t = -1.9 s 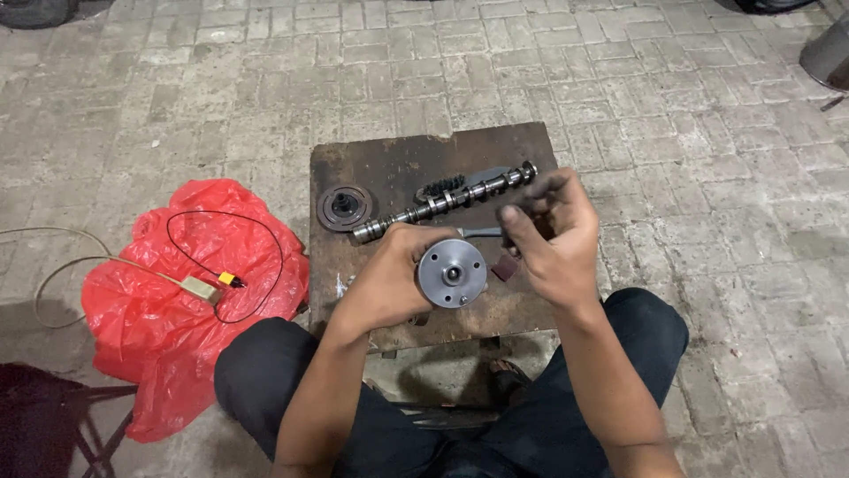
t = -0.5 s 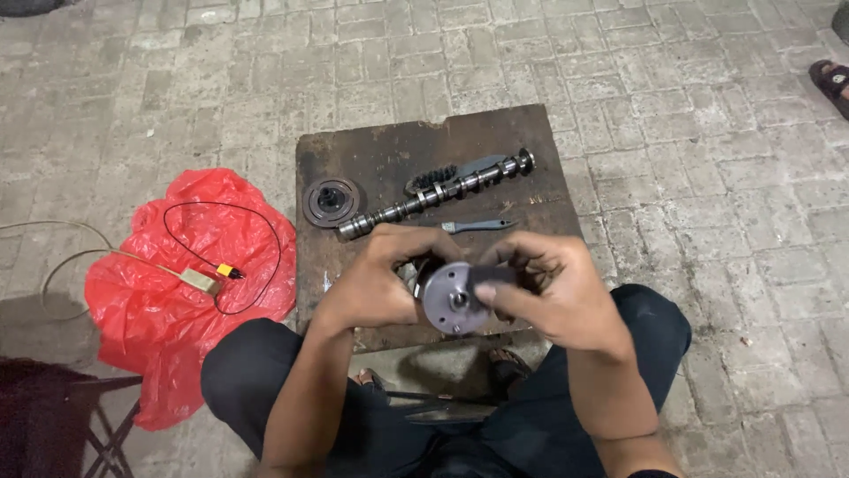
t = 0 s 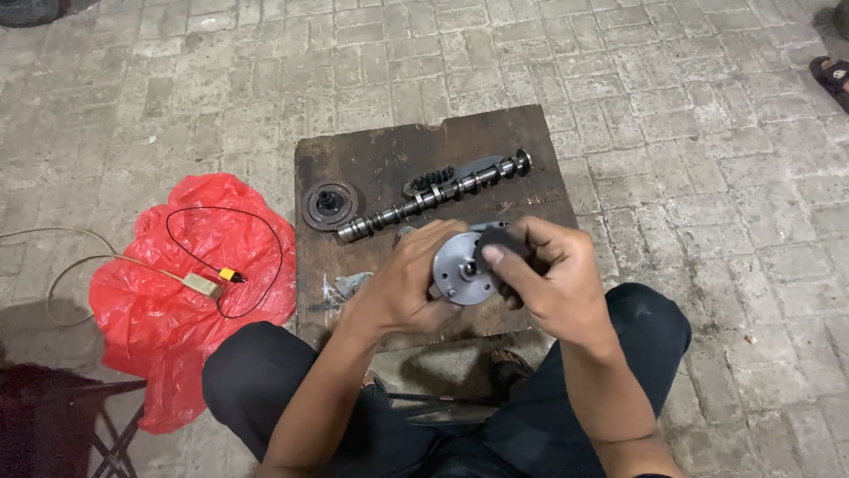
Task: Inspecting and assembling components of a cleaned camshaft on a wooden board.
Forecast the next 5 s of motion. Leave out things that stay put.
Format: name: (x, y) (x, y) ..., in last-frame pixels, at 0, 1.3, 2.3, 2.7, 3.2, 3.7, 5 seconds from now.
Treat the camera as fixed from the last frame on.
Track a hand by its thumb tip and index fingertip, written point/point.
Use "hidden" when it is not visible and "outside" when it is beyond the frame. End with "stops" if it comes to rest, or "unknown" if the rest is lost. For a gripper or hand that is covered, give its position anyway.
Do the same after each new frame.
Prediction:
grey camshaft with round flange: (456, 266) (473, 291) (340, 218) (362, 228) (414, 223) (469, 225) (358, 225)
dark piece of sandpaper: (501, 247) (498, 271) (488, 227) (464, 219) (467, 214) (502, 203) (444, 263)
left hand: (475, 304)/(478, 254) (476, 332)/(492, 266) (365, 183)/(357, 208) (300, 180)/(314, 221) (352, 184)/(366, 176) (375, 228)/(372, 213) (390, 213)/(388, 230)
right hand: (493, 252)/(497, 264) (489, 281)/(502, 300) (482, 230)/(488, 220) (449, 220)/(449, 215) (458, 211)/(455, 208) (500, 203)/(514, 190) (438, 272)/(444, 253)

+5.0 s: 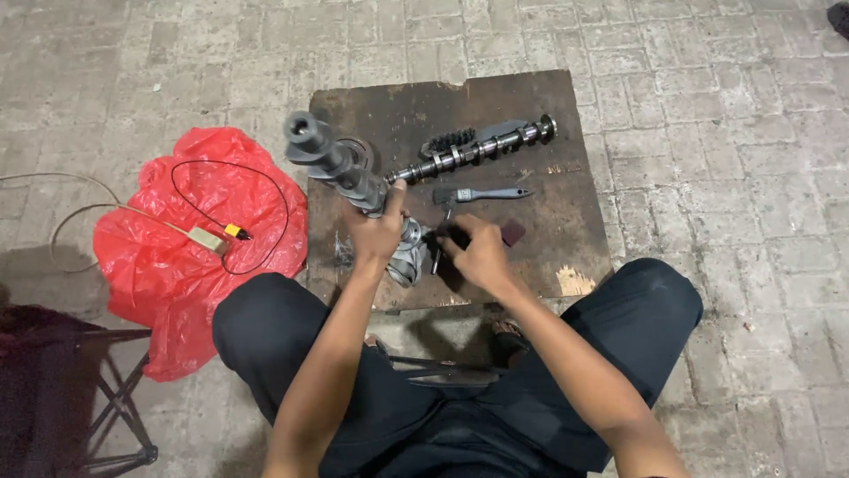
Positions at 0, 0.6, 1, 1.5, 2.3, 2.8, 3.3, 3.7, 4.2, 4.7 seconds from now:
grey camshaft with round flange: (363, 190) (363, 185) (400, 174) (399, 169) (388, 180) (382, 178) (370, 179) (375, 184) (379, 185) (386, 192)
dark piece of sandpaper: (448, 235) (431, 246) (425, 259) (426, 250) (426, 252) (430, 250) (439, 255) (424, 261) (428, 257) (430, 258)
left hand: (398, 179)/(395, 197) (390, 177)/(394, 203) (418, 189)/(414, 206) (418, 191)/(414, 210) (416, 186)/(396, 222) (411, 188)/(402, 213) (405, 183)/(407, 203) (407, 192)/(407, 209) (414, 194)/(407, 214) (424, 212)/(414, 206)
right hand: (442, 244)/(449, 225) (420, 255)/(423, 248) (415, 277)/(421, 271) (415, 265)/(419, 260) (418, 261)/(421, 258) (426, 263)/(426, 255) (430, 259)/(430, 251) (414, 278)/(416, 271) (416, 273)/(421, 269) (421, 272)/(429, 267)

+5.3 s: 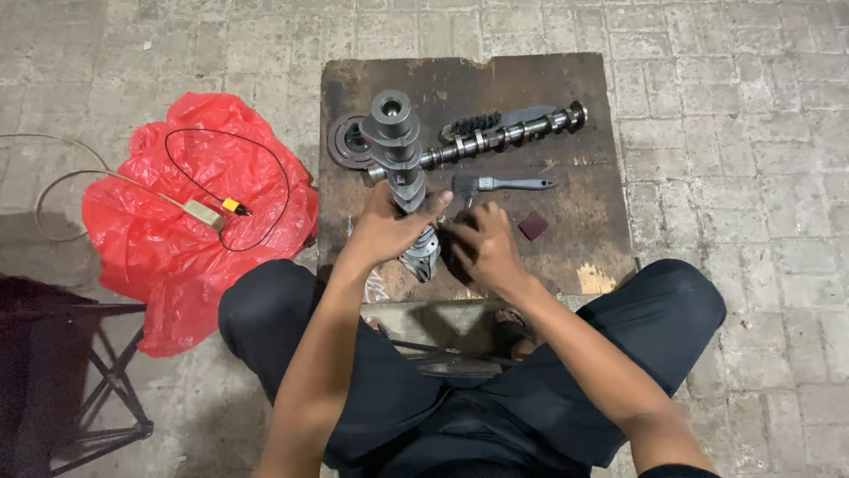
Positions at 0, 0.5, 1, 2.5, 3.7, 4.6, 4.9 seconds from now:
grey camshaft with round flange: (405, 179) (373, 175) (406, 195) (369, 188) (341, 194) (370, 219) (380, 224)
dark piece of sandpaper: (452, 232) (443, 253) (449, 238) (439, 227) (438, 232) (442, 234) (446, 234)
left hand: (444, 188)/(436, 217) (418, 169)/(413, 196) (437, 179)/(422, 222) (424, 190)/(404, 169) (363, 187)/(380, 178) (407, 245)/(427, 205) (422, 235)/(434, 206)
right hand: (449, 245)/(449, 233) (435, 262)/(433, 251) (434, 253)/(440, 228) (430, 235)/(432, 232) (433, 247)/(440, 249) (430, 239)/(435, 245) (427, 245)/(437, 245)

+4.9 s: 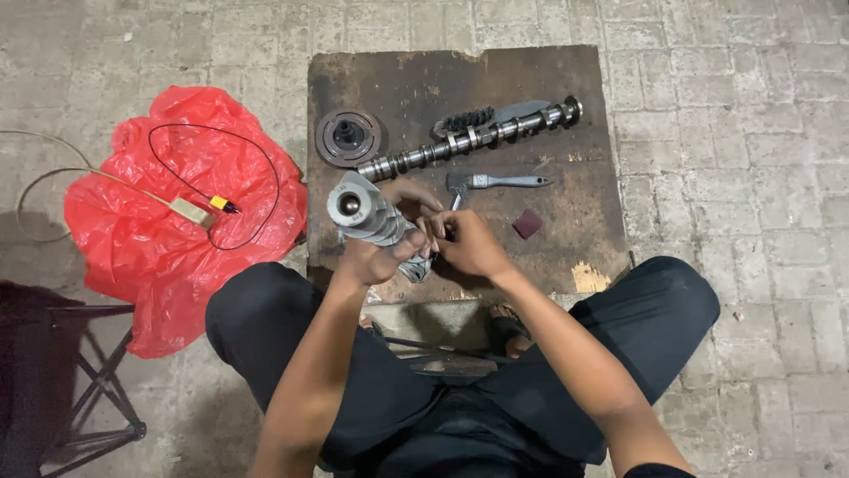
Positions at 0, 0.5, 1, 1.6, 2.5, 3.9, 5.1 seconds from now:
grey camshaft with round flange: (379, 224) (399, 224) (397, 222) (387, 224) (404, 217) (402, 224) (410, 256)
dark piece of sandpaper: (447, 230) (453, 217) (460, 202) (438, 225) (449, 221) (487, 200) (445, 235)
left hand: (424, 236)/(436, 204) (451, 235)/(458, 212) (453, 228)/(456, 222) (426, 237)/(450, 206) (445, 239)/(468, 202) (436, 251)/(472, 185) (456, 293)/(474, 209)
right hand: (427, 241)/(438, 240) (432, 245)/(443, 241) (449, 201)/(455, 201) (427, 241)/(431, 234) (437, 235)/(431, 211) (474, 200)/(475, 190) (432, 252)/(435, 235)

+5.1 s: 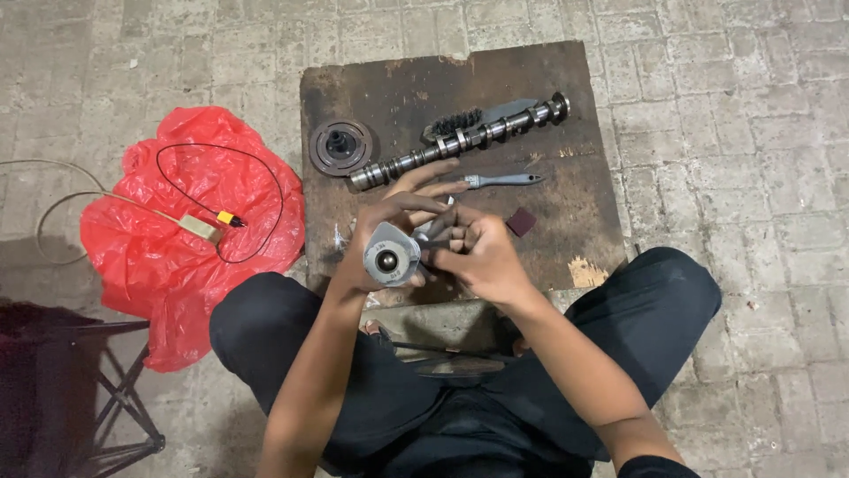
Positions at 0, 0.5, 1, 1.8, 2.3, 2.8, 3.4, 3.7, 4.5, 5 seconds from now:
grey camshaft with round flange: (394, 258) (402, 249) (399, 241) (398, 246) (398, 226) (396, 229) (425, 236) (423, 237) (427, 238) (437, 236)
dark piece of sandpaper: (435, 236) (447, 247) (442, 244) (442, 242) (441, 235) (438, 235) (459, 240) (470, 242) (473, 240) (472, 235)
left hand: (440, 291)/(455, 208) (437, 283)/(454, 228) (429, 269)/(450, 225) (444, 274)/(452, 207) (426, 256)/(436, 203) (429, 259)/(444, 211) (453, 255)/(449, 239) (441, 261)/(440, 238) (442, 251)/(474, 207) (458, 243)/(478, 191)
right hand: (423, 254)/(426, 237) (430, 256)/(423, 251) (428, 246)/(427, 247) (425, 252)/(417, 244) (453, 212)/(439, 213) (418, 232)/(416, 226) (438, 228)/(436, 231) (448, 222)/(444, 234) (433, 244)/(441, 242) (442, 219)/(450, 222)

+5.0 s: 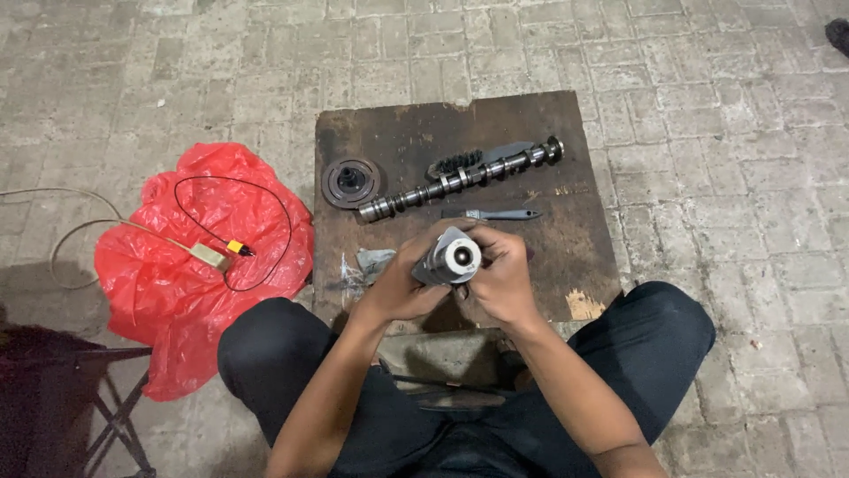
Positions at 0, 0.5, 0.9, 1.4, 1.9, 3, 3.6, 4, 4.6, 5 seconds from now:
grey camshaft with round flange: (439, 264) (432, 258) (430, 244) (447, 257) (447, 270) (437, 245) (446, 246) (441, 246) (443, 236) (411, 212)
dark piece of sandpaper: (472, 265) (471, 261) (467, 257) (468, 281) (469, 298) (469, 260) (477, 264) (470, 268) (468, 264) (458, 235)
left hand: (458, 270)/(477, 224) (450, 274)/(469, 221) (438, 265)/(461, 226) (451, 275)/(484, 250) (457, 292)/(478, 285) (455, 267)/(451, 269) (462, 272)/(466, 277) (452, 267)/(450, 277) (469, 258)/(478, 265) (438, 229)/(447, 231)
right hand: (444, 250)/(452, 253) (441, 250)/(448, 257) (465, 243)/(459, 245) (467, 256)/(473, 254) (453, 271)/(458, 274) (443, 228)/(452, 246) (456, 240)/(467, 256) (455, 246)/(467, 251) (456, 244)/(467, 239) (457, 236)/(461, 228)

